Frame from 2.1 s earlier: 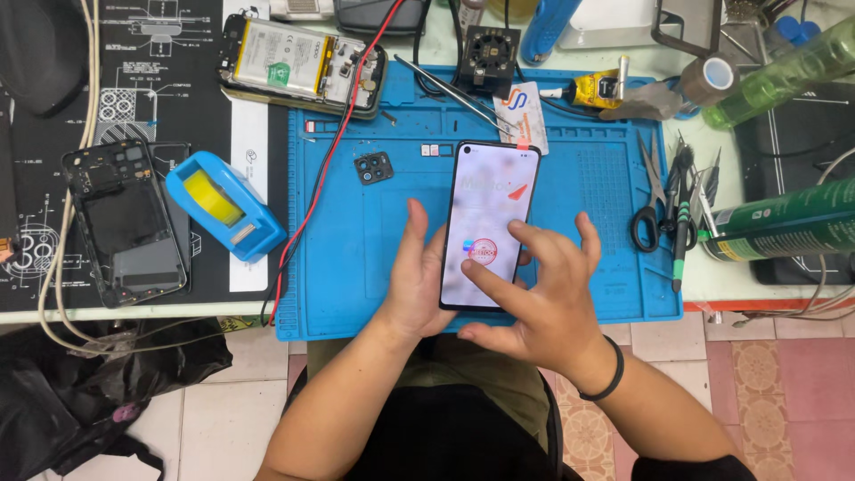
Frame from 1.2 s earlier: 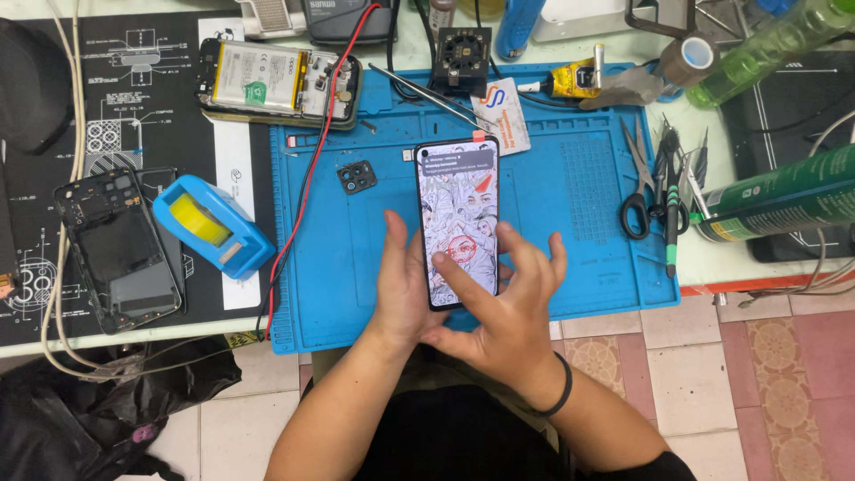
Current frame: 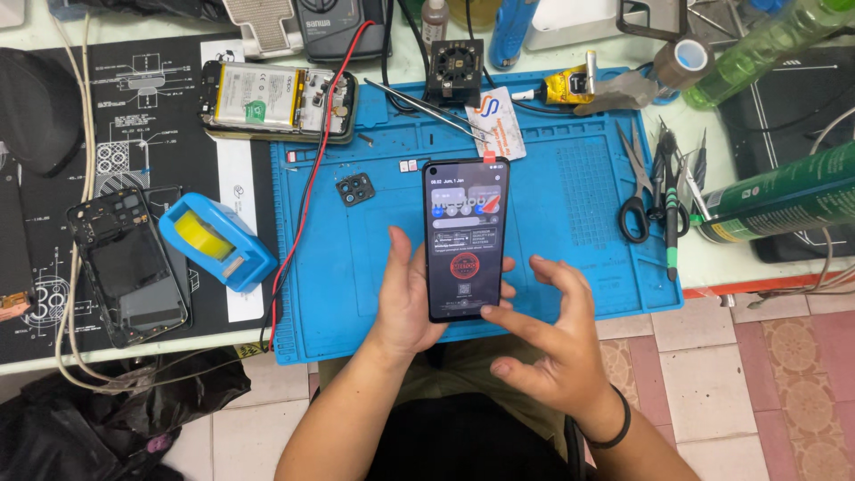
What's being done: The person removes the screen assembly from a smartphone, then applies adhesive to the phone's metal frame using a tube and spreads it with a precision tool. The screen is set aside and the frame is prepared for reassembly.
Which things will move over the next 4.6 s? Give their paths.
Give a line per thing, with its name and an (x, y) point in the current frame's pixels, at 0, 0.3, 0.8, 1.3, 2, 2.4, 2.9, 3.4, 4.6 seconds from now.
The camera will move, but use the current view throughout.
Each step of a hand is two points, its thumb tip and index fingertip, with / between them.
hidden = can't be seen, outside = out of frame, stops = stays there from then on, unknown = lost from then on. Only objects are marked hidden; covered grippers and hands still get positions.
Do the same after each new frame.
smartphone body with metal frame: (466, 240) (473, 235) (464, 211) (472, 232) (480, 235) (505, 240) (478, 278) (483, 285) (431, 258)
screen assembly with gold back: (466, 240) (473, 235) (464, 211) (472, 232) (480, 235) (505, 240) hidden hidden hidden
left hand: (387, 229)/(485, 227) (396, 223)/(491, 222) (401, 211)/(489, 199) (398, 227)/(496, 213) (445, 233)/(499, 221) (487, 255)/(452, 213) (465, 308)/(499, 259) (473, 313)/(504, 271) (433, 288)/(447, 239)
right hand: (489, 366)/(491, 310) (504, 310)/(522, 241) (441, 329)/(468, 260) (496, 320)/(536, 260) (522, 286)/(537, 245) (525, 262)/(531, 247) (528, 289)/(534, 271) (517, 268)/(523, 254) (499, 326)/(514, 298)

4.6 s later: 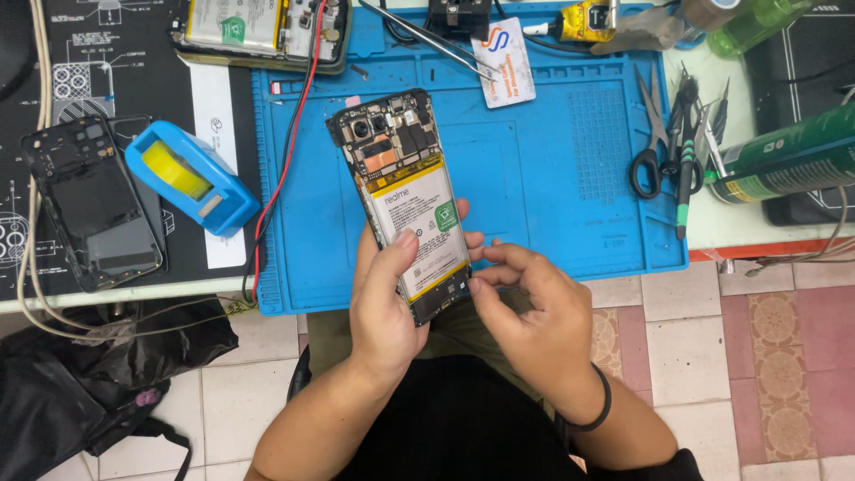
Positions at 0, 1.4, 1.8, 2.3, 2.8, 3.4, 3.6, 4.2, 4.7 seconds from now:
smartphone body with metal frame: (403, 204) (437, 202) (448, 213) (475, 209) (455, 214) (461, 218) (464, 217) (467, 215) (548, 197)
screen assembly with gold back: hidden hidden (439, 212) (434, 215) (420, 198) (427, 206) stops
left hand: (404, 236)/(423, 185) (424, 236)/(431, 182) (450, 249)/(433, 186) (432, 229)/(440, 188) (432, 230)/(440, 188) (446, 249)/(443, 191) (442, 245)/(442, 189) (439, 235)/(438, 186) (414, 215)/(431, 184)
right hand: (476, 282)/(494, 252) (450, 301)/(465, 211) (470, 311)/(474, 229) (481, 308)/(489, 229) (449, 317)/(494, 223) (450, 326)/(497, 231) (449, 321)/(502, 229) (451, 326)/(503, 229) (591, 258)/(533, 236)

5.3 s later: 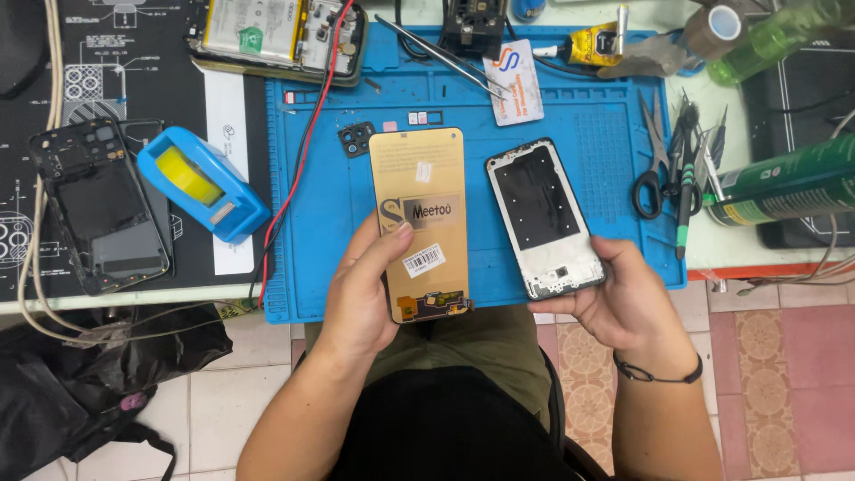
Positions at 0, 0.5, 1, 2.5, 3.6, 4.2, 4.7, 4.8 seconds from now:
smartphone body with metal frame: (545, 219) (538, 224) (530, 247) (530, 247) (474, 237) stops
screen assembly with gold back: (421, 224) (434, 220) (362, 129) (294, 25) stops
yellow adhesive tube: (594, 45) (594, 45) (594, 45) (594, 45) (594, 45) (612, 14) (530, 283) (527, 300)
left hand: (402, 230)/(422, 196) (414, 239)/(433, 199) (384, 221)/(366, 177) (350, 281)/(360, 259) (342, 301)/(345, 274) (384, 322)/(377, 310) (502, 331)/(499, 296) (495, 338)/(493, 310)
right hand: (599, 238)/(552, 232) (567, 253)/(583, 228) (398, 206)/(399, 93) unknown

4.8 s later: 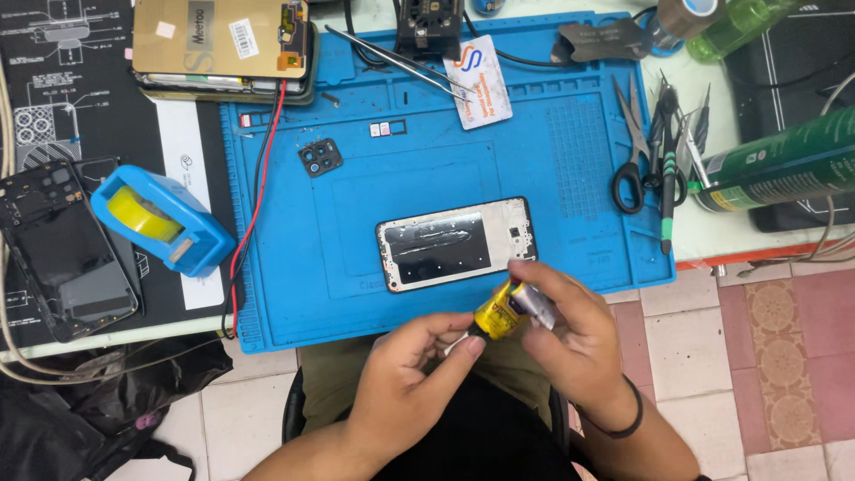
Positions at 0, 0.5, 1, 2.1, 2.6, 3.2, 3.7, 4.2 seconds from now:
yellow adhesive tube: (508, 309) (554, 378) (591, 385) (658, 237) (483, 158) (627, 83) (491, 210) (468, 202)
small white tube cap: hidden (492, 392) hidden (510, 165) (474, 160) (599, 100) (611, 106) (611, 106)
left hand: (480, 348)/(478, 318) (510, 406)/(485, 398) (530, 368)/(493, 387) (415, 320)/(350, 202) (420, 299)/(381, 227) (424, 306)/(363, 211) (422, 313)/(342, 207) (425, 316)/(318, 205)
right hand: (523, 309)/(522, 267) (535, 409)/(524, 362) (562, 406)/(561, 362) (643, 257)/(648, 220) (469, 169)/(477, 128) (620, 102)/(630, 57) (484, 235)/(489, 190) (470, 228)/(482, 193)

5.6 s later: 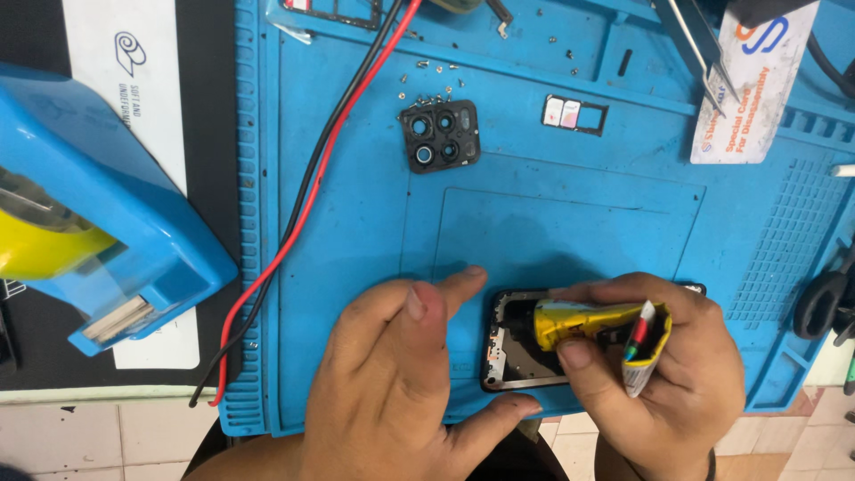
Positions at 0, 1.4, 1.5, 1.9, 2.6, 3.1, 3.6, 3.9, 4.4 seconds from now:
yellow adhesive tube: (594, 327) (594, 315) (596, 312) (678, 323) (577, 380) (567, 380) (571, 375) (574, 370) (575, 362)
left hand: (531, 408)/(433, 265) (535, 409)/(434, 268) (534, 410)/(436, 269) (527, 423)/(465, 284) (502, 420)/(485, 292) (504, 420)/(492, 292) (506, 421)/(462, 287) (510, 420)/(446, 288) (520, 426)/(414, 276)
right hand: (565, 331)/(617, 291) (561, 319)/(615, 281) (563, 316)/(616, 281) (626, 324)/(686, 301) (547, 393)/(580, 335) (533, 390)/(575, 339) (536, 378)/(581, 332) (536, 371)/(581, 328) (533, 367)/(586, 324)

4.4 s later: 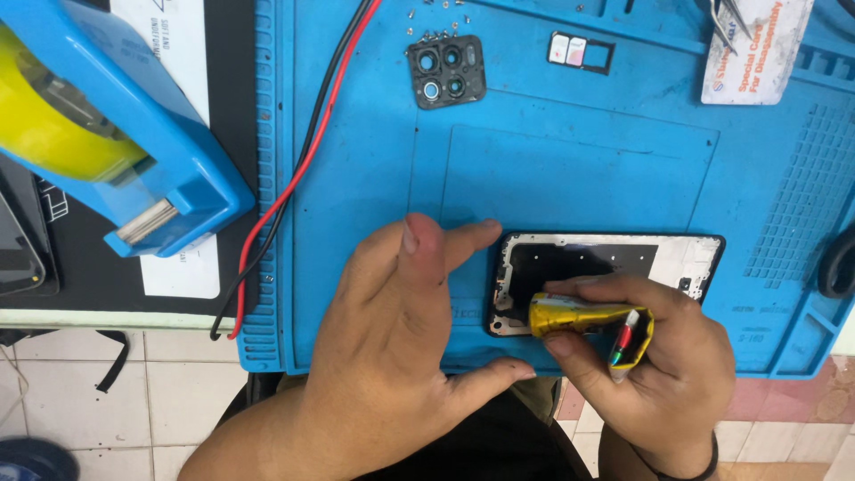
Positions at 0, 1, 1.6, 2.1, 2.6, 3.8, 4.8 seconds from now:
yellow adhesive tube: (588, 321) (591, 319) (577, 338) (582, 340) (789, 290) (622, 342) (575, 336)
left hand: (531, 377)/(421, 188) (526, 377)/(457, 215) (526, 380)/(462, 215) (523, 385)/(468, 216) (528, 379)/(455, 207) (532, 426)/(527, 330) (520, 409)/(510, 326)
right hand: (546, 327)/(599, 283) (545, 326)/(598, 284) (543, 343)/(585, 298) (550, 350)/(585, 301) (763, 319)/(778, 298) (576, 330)/(657, 308) (532, 328)/(594, 306)

